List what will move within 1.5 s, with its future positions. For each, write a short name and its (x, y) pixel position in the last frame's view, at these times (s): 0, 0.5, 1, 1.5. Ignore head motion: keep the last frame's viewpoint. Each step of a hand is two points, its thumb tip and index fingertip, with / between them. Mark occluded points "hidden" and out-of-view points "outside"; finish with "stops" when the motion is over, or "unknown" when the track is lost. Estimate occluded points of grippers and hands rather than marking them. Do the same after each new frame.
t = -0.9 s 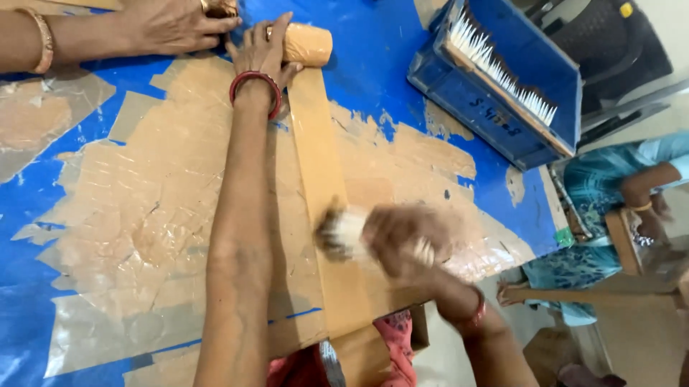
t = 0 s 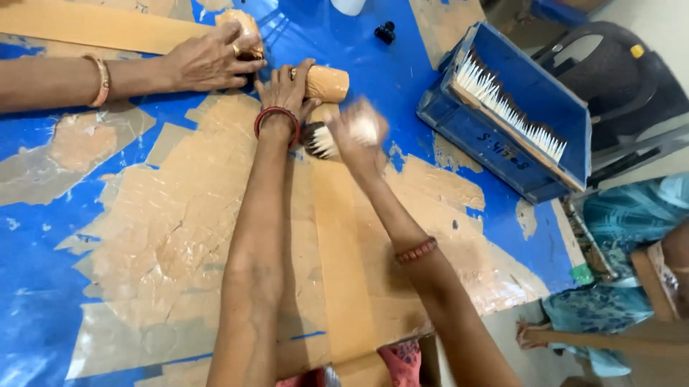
bundle of white sticks with dark tips: (340, 135) (398, 365) (392, 314) (345, 177)
right hand: (337, 111)/(347, 118) (427, 346)/(430, 356) (381, 330)/(396, 341) (325, 163)/(346, 161)

